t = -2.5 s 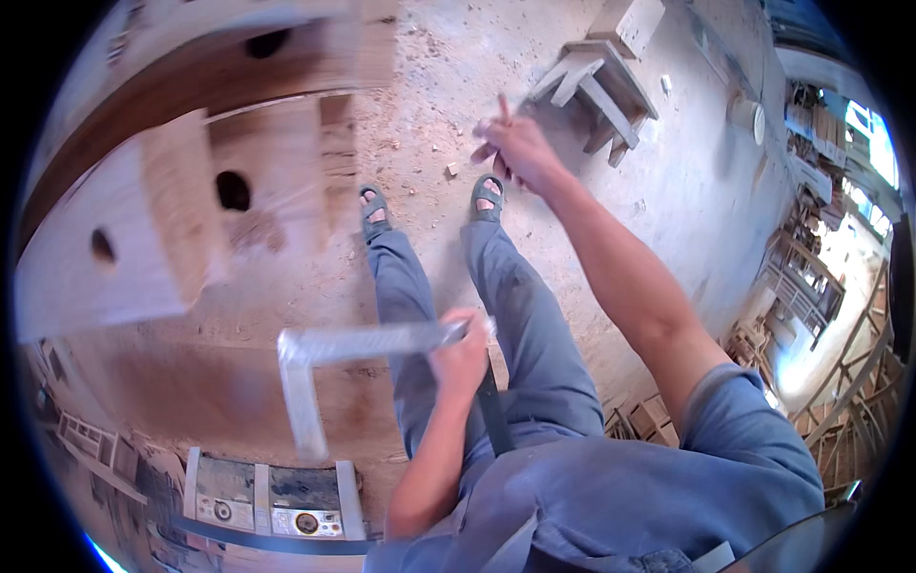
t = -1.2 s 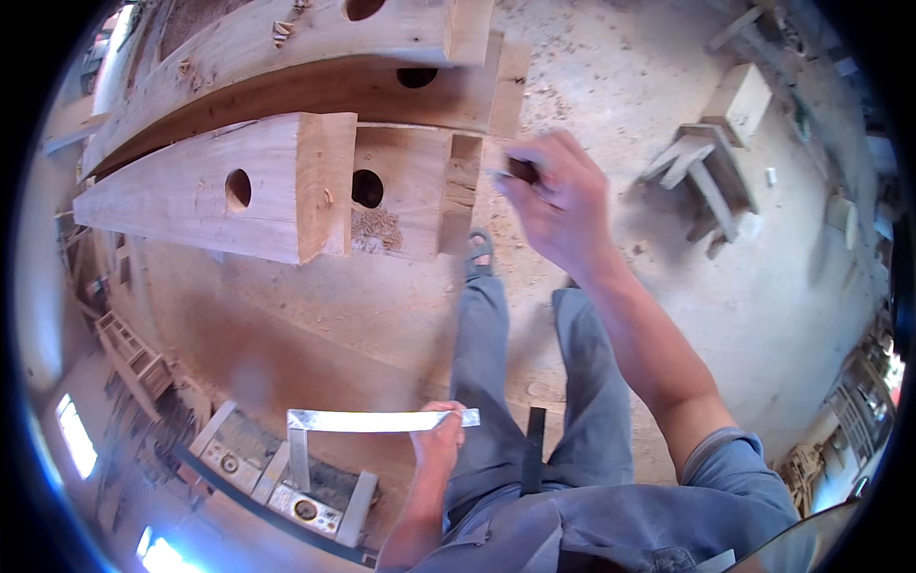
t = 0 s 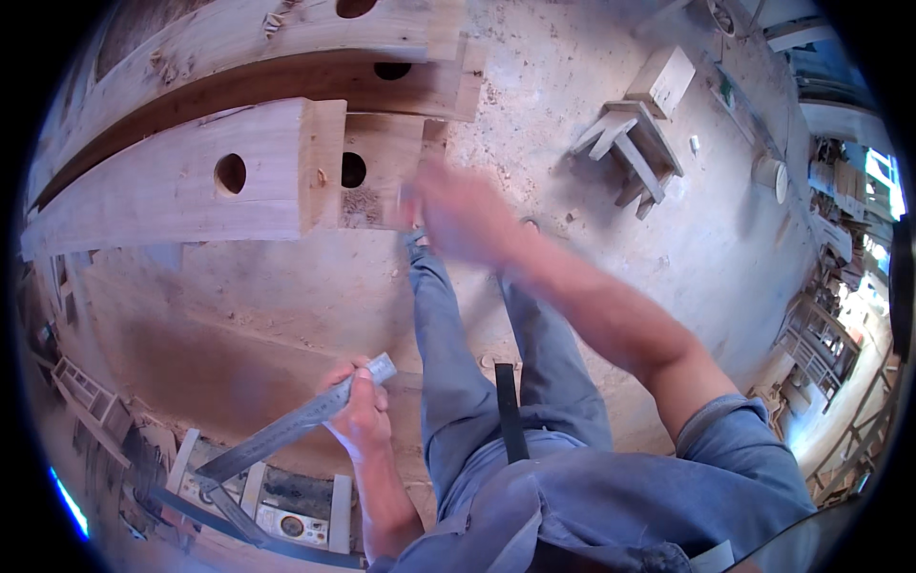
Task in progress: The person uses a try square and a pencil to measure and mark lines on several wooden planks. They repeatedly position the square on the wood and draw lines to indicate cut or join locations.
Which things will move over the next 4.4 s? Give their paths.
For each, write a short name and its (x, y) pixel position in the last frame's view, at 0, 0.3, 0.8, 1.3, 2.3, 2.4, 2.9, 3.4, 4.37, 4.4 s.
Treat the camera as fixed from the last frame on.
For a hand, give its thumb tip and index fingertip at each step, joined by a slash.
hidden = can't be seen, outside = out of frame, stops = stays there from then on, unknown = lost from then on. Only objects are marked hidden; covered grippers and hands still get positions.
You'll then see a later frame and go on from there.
metal try square: (275, 438) (248, 380) (269, 235) (323, 232) (353, 187) (358, 187) (338, 195) (334, 167) (365, 441) (361, 450)
red pencil: (444, 312) (442, 341) (504, 266) (487, 258) (469, 207) (462, 202) (458, 196) (461, 181) (594, 301) (593, 298)
left hand: (358, 373)/(346, 365) (376, 281)/(361, 270) (393, 175)/(389, 169) (387, 178)/(388, 163) (390, 154)/(382, 141) (393, 154)/(385, 139) (383, 157)/(373, 144) (389, 139)/(379, 125) (473, 401)/(474, 400) (470, 405)/(470, 404)
right hand: (429, 207)/(415, 196) (450, 345)/(448, 331) (509, 243)/(477, 264) (481, 248)/(474, 253) (478, 211)/(454, 192) (471, 206)/(447, 188) (466, 200)/(444, 183) (465, 186)/(446, 170) (594, 302)/(586, 300) (598, 302)/(589, 295)

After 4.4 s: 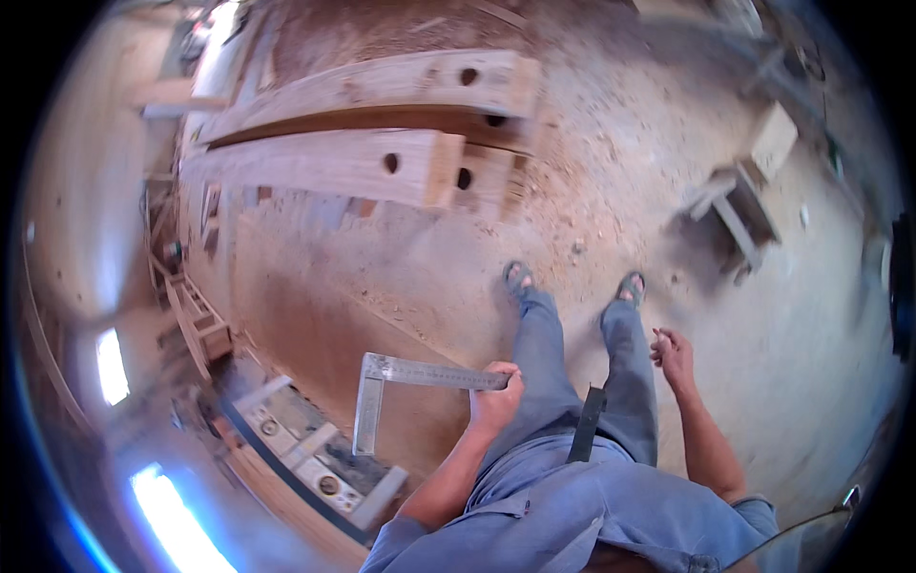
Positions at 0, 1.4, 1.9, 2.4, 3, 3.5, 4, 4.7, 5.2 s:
metal try square: (417, 374) (409, 561) (451, 538) (421, 499) (311, 440) (260, 403) (196, 339) (171, 275) (152, 213)
red pencil: (658, 334) (385, 164) (482, 178) (537, 164) (249, 204) (234, 218) (217, 211) (183, 173) (190, 180)
left hand: (514, 375)/(514, 373) (434, 496)/(427, 498) (471, 482)/(465, 484) (439, 459)/(437, 460) (329, 404)/(329, 406) (271, 379)/(271, 380) (208, 321)/(207, 322) (185, 268)/(186, 267) (167, 210)/(167, 209)
right hand: (660, 337)/(656, 332) (420, 183)/(408, 179) (519, 201)/(489, 183) (571, 216)/(552, 205) (262, 222)/(258, 218) (241, 237)/(241, 231) (217, 225)/(221, 223) (184, 189)/(183, 182) (189, 195)/(186, 187)

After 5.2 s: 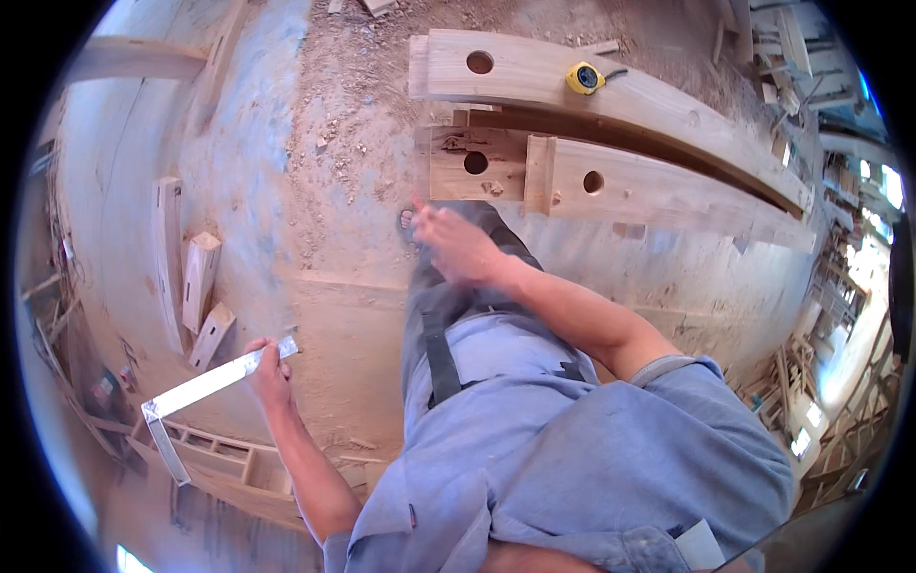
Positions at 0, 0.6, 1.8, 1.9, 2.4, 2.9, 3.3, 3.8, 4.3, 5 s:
metal try square: (200, 387) (225, 66) (450, 1) (479, 2) (621, 22) (624, 42) (542, 35) (441, 57) (560, 131) (532, 165)
red pencil: (419, 208) (429, 133) (376, 260) (372, 261) (427, 173) (405, 159) (315, 174) (269, 183) (327, 170) (386, 147)
left hand: (272, 344)/(264, 341) (343, 114)/(337, 103) (399, 181)/(424, 175) (404, 183)/(431, 181) (489, 118)/(518, 125) (473, 113)/(501, 124) (382, 130)/(414, 138) (326, 144)/(341, 157) (442, 143)/(445, 147) (458, 164)/(455, 176)
right hand: (443, 255)/(418, 233) (427, 184)/(424, 162) (366, 235)/(378, 238) (363, 236)/(378, 239) (437, 146)/(440, 156) (419, 133)/(421, 143) (333, 151)/(338, 156) (277, 166)/(284, 166) (303, 177)/(325, 160) (372, 149)/(386, 146)

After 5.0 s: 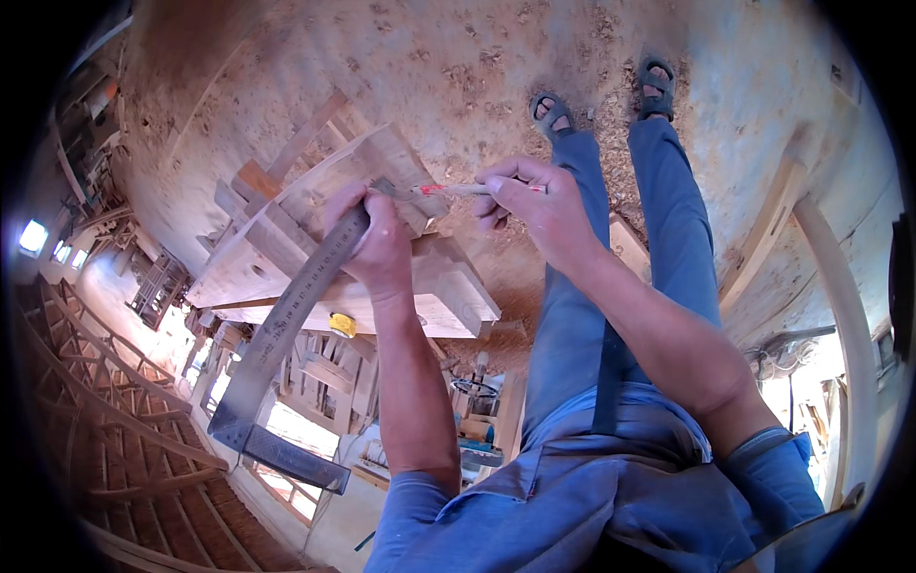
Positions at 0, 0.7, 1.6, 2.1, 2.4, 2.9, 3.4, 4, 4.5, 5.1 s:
metal try square: (285, 321) (293, 334) (292, 330) (289, 326) (299, 334) (276, 307) (314, 361) (398, 420) (448, 442) (447, 439)
red pencil: (475, 189) (448, 201) (444, 193) (441, 192) (451, 208) (439, 181) (480, 234) (752, 176) (759, 156) (764, 229)
left hand: (375, 197)/(361, 191) (375, 211)/(365, 204) (373, 213)/(363, 204) (365, 203)/(355, 196) (371, 212)/(365, 209) (358, 195)/(345, 185) (393, 240)/(384, 235) (523, 350)/(516, 349) (519, 396)/(514, 395) (459, 395)/(450, 391)
right hand: (496, 182)/(480, 183) (478, 201)/(462, 197) (477, 202)/(460, 195) (474, 198)/(457, 192) (484, 212)/(467, 206) (473, 184)/(456, 178) (517, 235)/(503, 231) (773, 200)/(764, 184) (790, 185)/(769, 144) (778, 246)/(762, 208)

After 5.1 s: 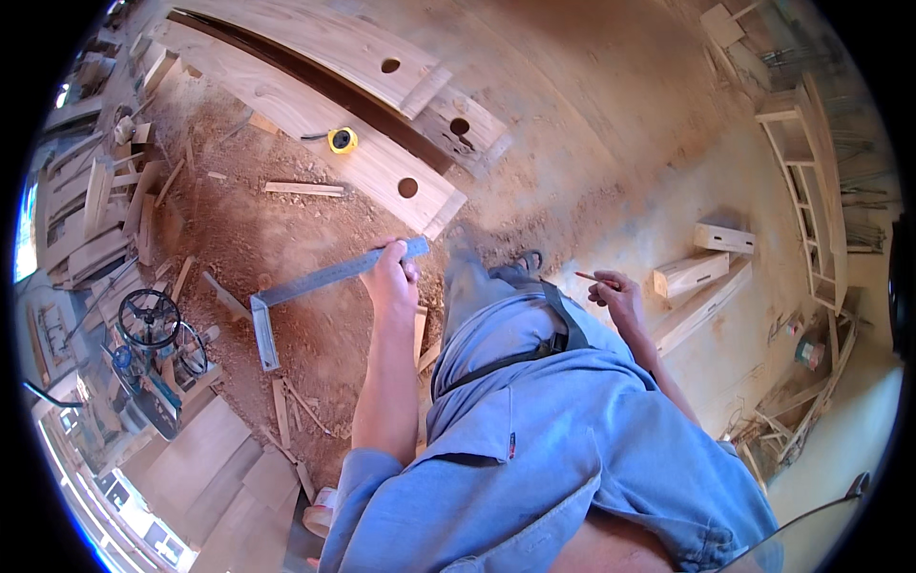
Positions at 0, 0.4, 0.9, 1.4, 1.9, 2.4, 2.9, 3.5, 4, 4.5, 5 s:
metal try square: (315, 281) (318, 256) (369, 198) (548, 86) (705, 108) (747, 224) (744, 278) (734, 279) (744, 238) (705, 246) (689, 238)
red pencil: (595, 279) (599, 316) (602, 318) (595, 339) (587, 360) (613, 355) (696, 348) (706, 346) (720, 326) (693, 306) (693, 290)
left hand: (402, 244)/(390, 239) (409, 239)/(404, 236) (458, 225)/(454, 219) (573, 159)/(572, 152) (681, 188)/(683, 182) (704, 291)/(710, 287) (696, 343)/(701, 338) (722, 319)/(721, 317) (734, 266)/(733, 259) (704, 269)/(700, 262) (691, 251)/(690, 246)
right hand: (600, 284)/(597, 275) (605, 320)/(601, 312) (605, 322)/(602, 314) (591, 368)/(590, 363) (588, 361)/(587, 355) (612, 354)/(612, 349) (689, 351)/(693, 348) (703, 352)/(701, 355) (720, 334)/(718, 329) (702, 293)/(698, 292) (693, 284)/(689, 283)

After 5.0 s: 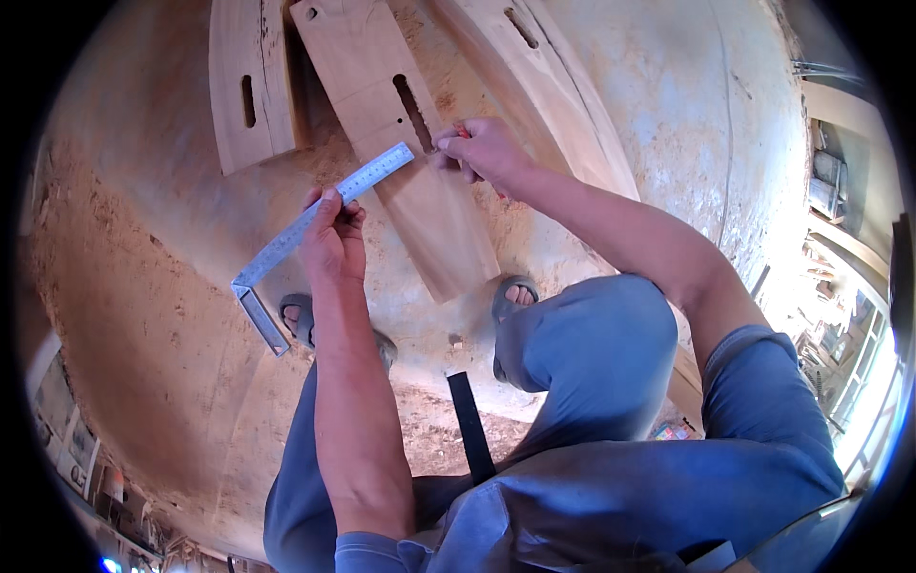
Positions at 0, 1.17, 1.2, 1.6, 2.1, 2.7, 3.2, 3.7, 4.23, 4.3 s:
metal try square: (296, 232) (294, 193) stops
left hand: (331, 195)/(318, 188) (328, 160)/(316, 154) stops
right hand: (443, 144)/(440, 148) (451, 159)/(419, 135) stops

